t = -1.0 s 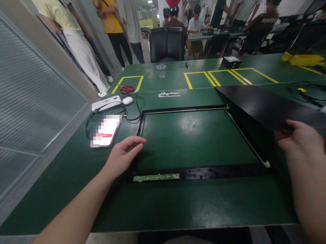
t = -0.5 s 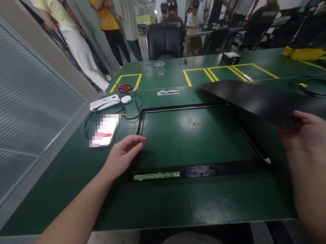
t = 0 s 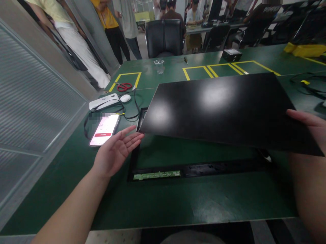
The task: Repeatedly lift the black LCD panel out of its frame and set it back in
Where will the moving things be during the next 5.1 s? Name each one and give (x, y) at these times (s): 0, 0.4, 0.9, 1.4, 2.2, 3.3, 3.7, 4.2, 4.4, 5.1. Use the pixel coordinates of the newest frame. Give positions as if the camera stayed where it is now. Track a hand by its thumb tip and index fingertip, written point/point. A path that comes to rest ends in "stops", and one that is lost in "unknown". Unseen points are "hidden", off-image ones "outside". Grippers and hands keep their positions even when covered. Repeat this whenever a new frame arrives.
black LCD panel: (224, 108) (201, 125) (174, 128) (173, 130) (178, 132) (187, 132) stops
left hand: (126, 130)/(136, 128) (126, 135)/(133, 126) (110, 133)/(114, 117) (122, 135)/(124, 121) (131, 137)/(131, 125) (145, 141)/(143, 130) (145, 141)/(145, 130) (142, 142)/(142, 129) stops
right hand: (284, 108)/(272, 111) (268, 114)/(258, 109) (249, 125)/(240, 116) (251, 119)/(250, 113) (248, 120)/(249, 117) (248, 121)/(250, 119) (244, 124)/(246, 121) (243, 124)/(244, 123) (243, 125)/(243, 124) (244, 125)/(244, 126)

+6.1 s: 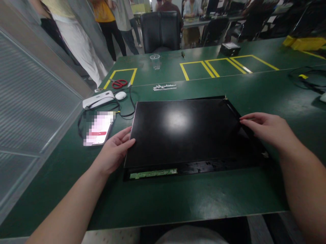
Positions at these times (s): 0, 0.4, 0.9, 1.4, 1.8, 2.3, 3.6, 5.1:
left hand: (139, 140)/(137, 127) (140, 141)/(137, 128) (139, 140)/(136, 126) (138, 141)/(135, 129) (140, 143)/(137, 131) (140, 144)/(137, 132) (142, 145)/(139, 133) (142, 146)/(139, 132)

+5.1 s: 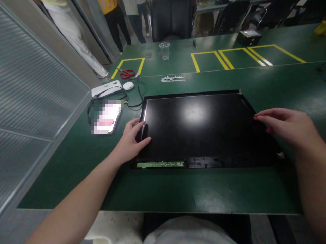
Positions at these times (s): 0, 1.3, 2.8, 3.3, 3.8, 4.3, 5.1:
left hand: (149, 137)/(146, 124) (157, 153)/(157, 132) stops
right hand: (255, 118)/(256, 118) (251, 153)/(242, 120) (250, 151)/(243, 117) (251, 150)/(244, 116) (256, 152)/(246, 118) (256, 153)/(246, 117) (254, 149)/(247, 117)

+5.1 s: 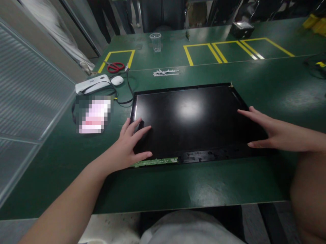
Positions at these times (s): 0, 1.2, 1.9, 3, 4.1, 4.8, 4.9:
black LCD panel: (189, 119) (189, 120) (190, 117) (187, 115) (186, 112) (206, 101) (220, 102)
left hand: (150, 152)/(150, 128) (134, 130)/(136, 123) (130, 124)/(130, 114) (131, 122)/(134, 116) (121, 137)/(127, 109) (115, 126)/(132, 111) (125, 124)/(139, 117)
right hand: (246, 142)/(239, 111) (242, 117)/(246, 110) (239, 116)/(241, 110) (239, 117)/(240, 112) (244, 110)/(245, 108) (302, 97)/(273, 90) (322, 93)/(288, 83)

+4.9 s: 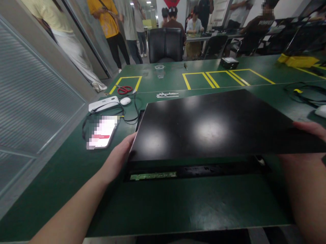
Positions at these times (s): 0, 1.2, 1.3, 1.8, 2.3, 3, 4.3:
black LCD panel: (213, 123) (278, 109) (279, 108) (276, 107) (272, 103) (204, 120) (172, 132)
left hand: (132, 140)/(144, 134) (149, 163)/(154, 145) (149, 163)/(154, 145) (149, 161)/(153, 145) (148, 158)/(151, 142) (123, 137)/(127, 133) (123, 145)/(119, 139)
right hand: (295, 118)/(269, 108) (291, 124)/(313, 118) (288, 124)/(310, 118) (282, 125)/(303, 117) (295, 120)/(304, 115) (275, 120)/(257, 110) (245, 127)/(243, 121)

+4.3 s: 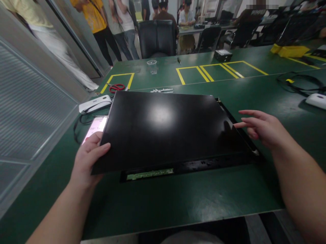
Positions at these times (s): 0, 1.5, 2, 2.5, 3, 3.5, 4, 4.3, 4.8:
black LCD panel: (166, 129) (180, 129) stops
left hand: (114, 145)/(110, 139) (136, 144)/(131, 138) (137, 143)/(132, 137) (137, 143)/(132, 137) (137, 145)/(132, 138) (135, 142)/(132, 138) (128, 139)/(130, 136) (126, 136)/(130, 136) (129, 140)/(130, 138)
right hand: (239, 119)/(238, 114) (239, 122)/(239, 115) (239, 123)/(238, 118) (238, 123)/(237, 119) (238, 123)/(237, 120) (238, 124)/(236, 121) stops

